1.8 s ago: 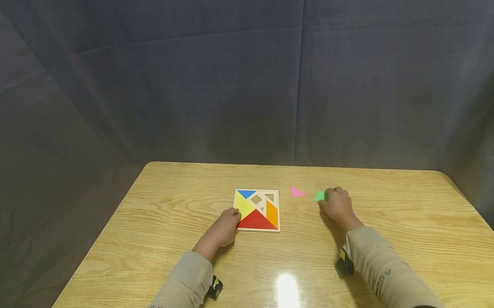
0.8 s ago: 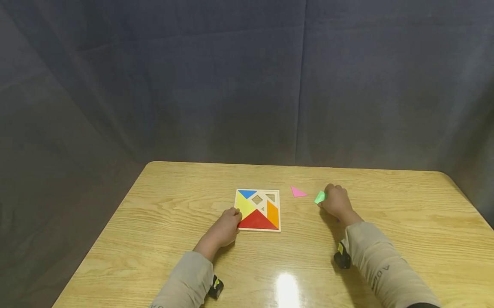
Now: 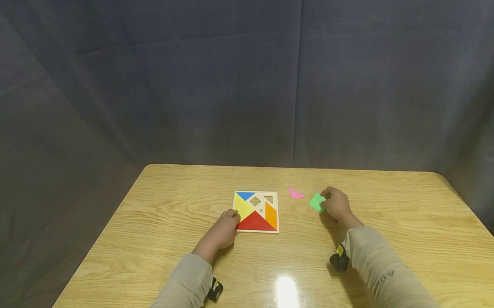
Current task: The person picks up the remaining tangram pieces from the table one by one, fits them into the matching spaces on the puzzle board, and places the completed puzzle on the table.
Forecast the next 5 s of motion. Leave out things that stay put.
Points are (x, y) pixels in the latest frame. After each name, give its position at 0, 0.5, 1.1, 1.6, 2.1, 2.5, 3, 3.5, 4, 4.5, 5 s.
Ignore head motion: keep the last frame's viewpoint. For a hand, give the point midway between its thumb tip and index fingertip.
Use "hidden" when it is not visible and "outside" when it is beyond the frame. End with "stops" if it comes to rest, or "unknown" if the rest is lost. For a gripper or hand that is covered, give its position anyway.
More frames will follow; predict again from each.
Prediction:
green square tangram piece: (318, 203) (310, 204) (298, 203) (292, 202) (285, 200) (280, 199) (274, 199) (269, 199) (265, 200) (261, 200) (258, 201)
right hand: (319, 197) (312, 198) (301, 197) (295, 196) (288, 195) (284, 195) (278, 195) (273, 195) (269, 194) (266, 195) (263, 196)

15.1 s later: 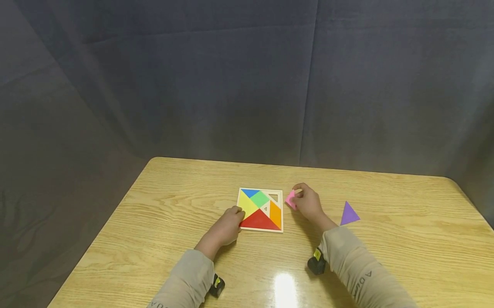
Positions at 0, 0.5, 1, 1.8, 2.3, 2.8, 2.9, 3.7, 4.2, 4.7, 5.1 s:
small pink triangle tangram piece: (291, 200) (286, 200) (282, 201) (276, 203) (272, 204) (268, 206) stops
right hand: (291, 192) (286, 193) (281, 193) (276, 195) (271, 196) (269, 198) stops

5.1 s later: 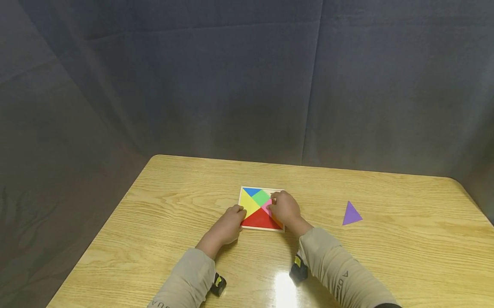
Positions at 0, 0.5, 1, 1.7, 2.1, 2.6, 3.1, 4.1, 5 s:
right hand: (269, 200) (269, 201) (272, 204) (280, 202) (288, 201) (297, 202) (303, 205) (324, 205) (341, 208)

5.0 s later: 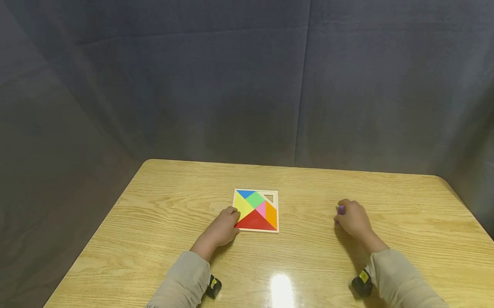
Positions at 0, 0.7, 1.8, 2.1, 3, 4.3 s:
purple triangle tangram piece: (341, 210) (342, 211) (342, 211) (341, 210) (325, 206) (304, 202)
right hand: (333, 207) (339, 213) (340, 213) (341, 211) (327, 203) (306, 197)

